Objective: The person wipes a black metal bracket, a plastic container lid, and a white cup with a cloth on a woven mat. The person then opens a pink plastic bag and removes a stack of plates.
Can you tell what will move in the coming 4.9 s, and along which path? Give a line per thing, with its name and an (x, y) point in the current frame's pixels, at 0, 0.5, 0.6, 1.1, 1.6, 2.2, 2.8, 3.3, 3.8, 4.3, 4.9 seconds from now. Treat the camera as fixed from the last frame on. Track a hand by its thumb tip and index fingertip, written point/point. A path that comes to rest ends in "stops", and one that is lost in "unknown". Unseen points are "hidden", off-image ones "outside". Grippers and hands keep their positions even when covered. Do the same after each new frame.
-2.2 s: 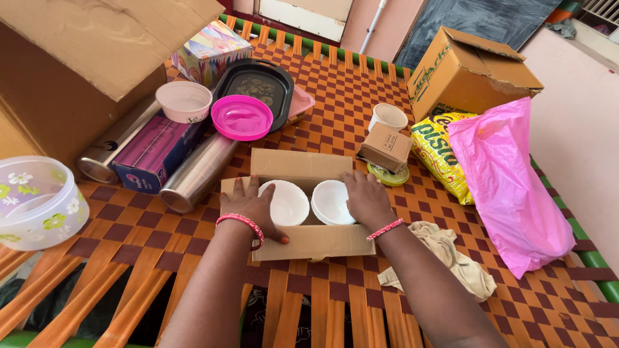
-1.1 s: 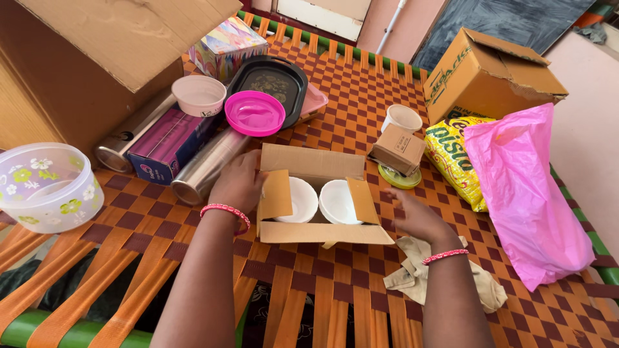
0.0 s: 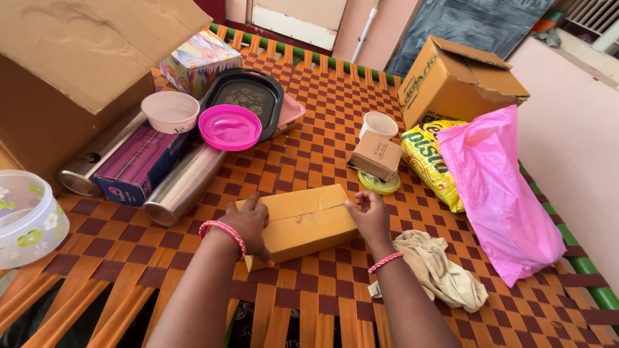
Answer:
long tan cardboard box: (298, 224) (291, 173) (290, 168) (297, 144) stops
small square printed cardboard box: (376, 157) (376, 157) (376, 157) (376, 157) (376, 157) (379, 155) (370, 170) (314, 206) (303, 207) (300, 205) (330, 227)
left hand: (268, 271)/(263, 223) (290, 209)/(265, 176) (289, 209)/(268, 172) (276, 212)/(272, 171) (280, 213)/(281, 191) (283, 213)/(285, 195) (286, 216)/(284, 195) (290, 196)/(298, 188) (270, 194)/(289, 184) (266, 192)/(288, 185) (323, 216)/(306, 182)
right hand: (347, 204)/(355, 197) (300, 241)/(293, 199) (301, 234)/(289, 189) (286, 185)/(292, 155) (342, 165)/(371, 138) (383, 162)/(393, 175) (401, 157)/(410, 149) (349, 190)/(351, 187) (341, 217)/(333, 198) (336, 238)/(327, 235) (362, 230)/(350, 218)

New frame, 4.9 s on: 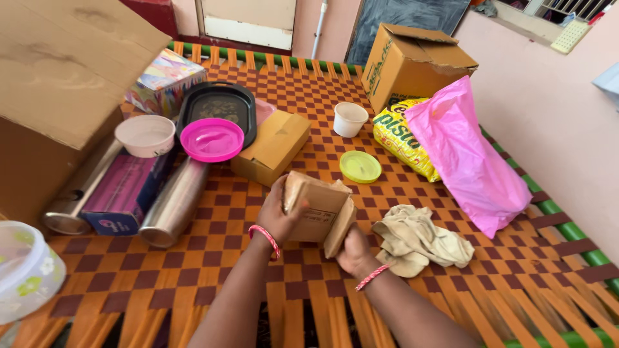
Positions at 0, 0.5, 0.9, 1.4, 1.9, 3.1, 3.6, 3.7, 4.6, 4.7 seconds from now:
small square printed cardboard box: (317, 212) (336, 208) (321, 201) (249, 208) (239, 206) stops
black metal bracket: hidden hidden hidden (370, 189) (334, 207) (307, 207) (290, 207) (300, 209) (319, 210) (313, 222)
cream cloth: (420, 240) (420, 240) (420, 240) (420, 240) (420, 240) (381, 209) (310, 198) (324, 208) (351, 212) (332, 228)
left hand: (309, 202)/(287, 174) (332, 213)/(317, 190) (313, 200)/(294, 179) (230, 190)/(213, 188) (291, 192)/(316, 209) (312, 215)/(293, 200) (316, 217)/(301, 203) (321, 221)/(299, 201) (330, 232)/(308, 195) (330, 232)/(312, 199)
right hand: (346, 210)/(333, 202) (363, 201)/(335, 194) (345, 202)/(325, 196) (394, 184)/(371, 181) (336, 222)/(349, 194) (384, 202)/(390, 196) (310, 231)/(304, 215) (321, 205)/(314, 190) (357, 193)/(356, 181) (331, 223)/(323, 206)

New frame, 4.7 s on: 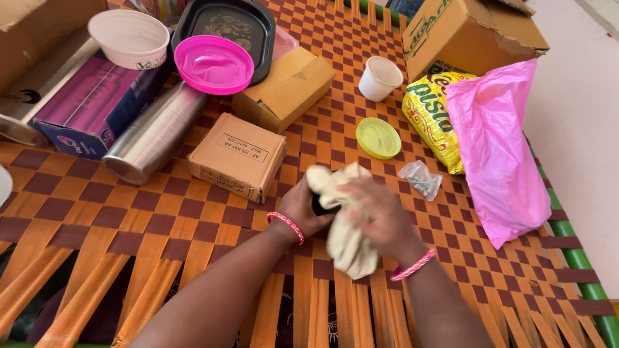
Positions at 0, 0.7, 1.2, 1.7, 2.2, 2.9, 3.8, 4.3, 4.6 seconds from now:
black metal bracket: (322, 200) (324, 198) (330, 198) (330, 208) (340, 208) (333, 195) (336, 188) (335, 187) (332, 184)
cream cloth: (347, 220) (348, 218) (363, 225) (356, 229) (366, 232) (365, 217) (368, 215) (377, 218) (362, 198)
left hand: (338, 216)/(327, 174) (337, 218)/(325, 178) (338, 219)/(328, 183) (337, 225)/(334, 187) (337, 226)/(334, 187) (339, 217)/(330, 181) (341, 212)/(324, 179) (339, 212)/(323, 177) (335, 204)/(314, 173)
right hand: (346, 211)/(341, 189) (348, 203)/(353, 184) (376, 205)/(368, 188) (342, 218)/(340, 194) (381, 201)/(373, 193) (390, 208)/(373, 194) (366, 200)/(367, 186) (383, 189)/(379, 181) (352, 198)/(360, 170)

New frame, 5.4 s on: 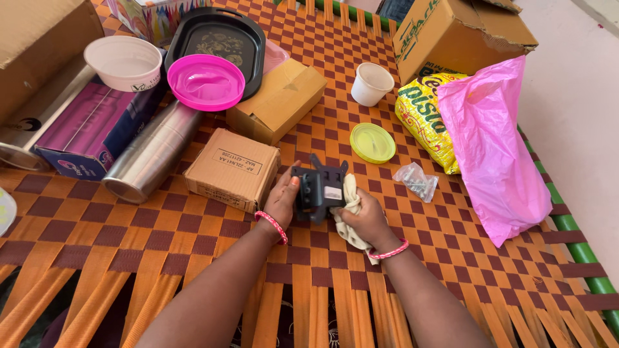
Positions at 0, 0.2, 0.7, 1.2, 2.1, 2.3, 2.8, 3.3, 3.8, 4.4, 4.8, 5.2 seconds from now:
black metal bracket: (320, 189) (336, 189) (328, 210) (321, 201) (316, 193) (322, 193) (308, 182) (325, 183) (314, 173) (308, 172) (321, 182) (336, 191)
cream cloth: (352, 218) (356, 220) (356, 229) (360, 222) (347, 211) (350, 216) (343, 182) (338, 217) (328, 210) (330, 211) (391, 210) (391, 210)
left hand: (297, 176)/(299, 161) (308, 187)/(311, 162) (322, 224)/(328, 190) (320, 203)/(318, 189) (306, 194)/(309, 184) (310, 202)/(310, 183) (311, 193)/(306, 178) (326, 210)/(316, 186) (315, 194)/(307, 174) (301, 178)/(293, 167) (320, 198)/(309, 173) (333, 229)/(327, 177)
right hand: (337, 210)/(335, 194) (353, 209)/(343, 196) (349, 221)/(337, 215) (357, 202)/(339, 196) (330, 226)/(334, 191) (335, 229)/(338, 201) (336, 199)/(347, 173) (315, 220)/(324, 197) (337, 217)/(327, 198) (352, 216)/(335, 201) (351, 196)/(359, 171) (348, 203)/(353, 190)

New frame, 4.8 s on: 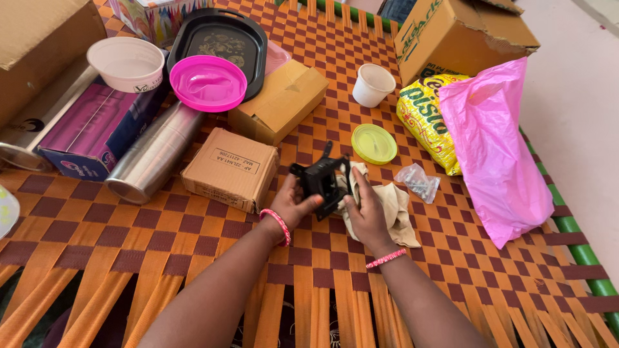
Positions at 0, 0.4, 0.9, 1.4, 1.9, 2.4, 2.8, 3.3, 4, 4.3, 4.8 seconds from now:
black metal bracket: (322, 182) (336, 191) (337, 197) (332, 210) (340, 206) (344, 215) (347, 211) (341, 210) (341, 209) (332, 215) (333, 205)
cream cloth: (389, 210) (389, 210) (381, 199) (363, 220) (365, 223) (370, 227) (389, 220) (378, 235) (384, 220) (362, 225) (362, 219)
left hand: (321, 198)/(310, 173) (333, 228)/(328, 177) (335, 236)/(333, 180) (333, 240)/(338, 187) (337, 243)/(338, 187) (336, 250)/(342, 195) (340, 249)/(341, 192) (341, 246)/(339, 193) (337, 241)/(337, 191) (334, 239)/(335, 191) (336, 233)/(331, 187)
right hand: (352, 196)/(360, 171) (348, 203)/(354, 190) (394, 182)/(397, 172) (364, 216)/(351, 200) (368, 220)/(364, 194) (384, 228)/(370, 221) (406, 209)/(397, 208) (381, 219)/(374, 219) (400, 196)/(392, 186) (356, 212)/(346, 208) (359, 216)/(356, 190)

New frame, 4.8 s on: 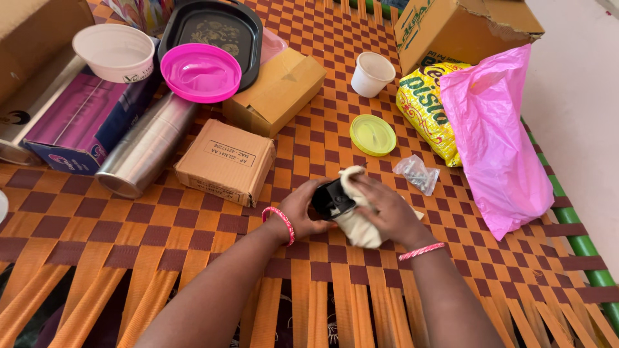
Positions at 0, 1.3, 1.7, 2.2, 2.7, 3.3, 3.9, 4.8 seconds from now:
black metal bracket: (332, 198) (310, 169) (315, 172) (307, 166) (311, 172) (311, 172) (322, 180) (317, 179)
cream cloth: (362, 213) (361, 190) (362, 200) (366, 212) stops
small clear bag of screws: (417, 174) (417, 174) (417, 174) (419, 169) (417, 168) (418, 171) (382, 179) (343, 174)
left hand: (335, 227)/(330, 180) (299, 172)/(301, 162) (302, 175)/(302, 166) (294, 167)/(297, 162) (301, 174)/(301, 164) (300, 174)/(299, 164) (313, 183)/(305, 164) (308, 177)/(300, 162)
right hand: (358, 209)/(355, 183) (360, 195)/(378, 161) (340, 209)/(340, 199) (400, 190)/(406, 176) (410, 183)/(415, 167) (429, 172)/(427, 153) (397, 175)/(403, 157) (357, 181)/(364, 178)

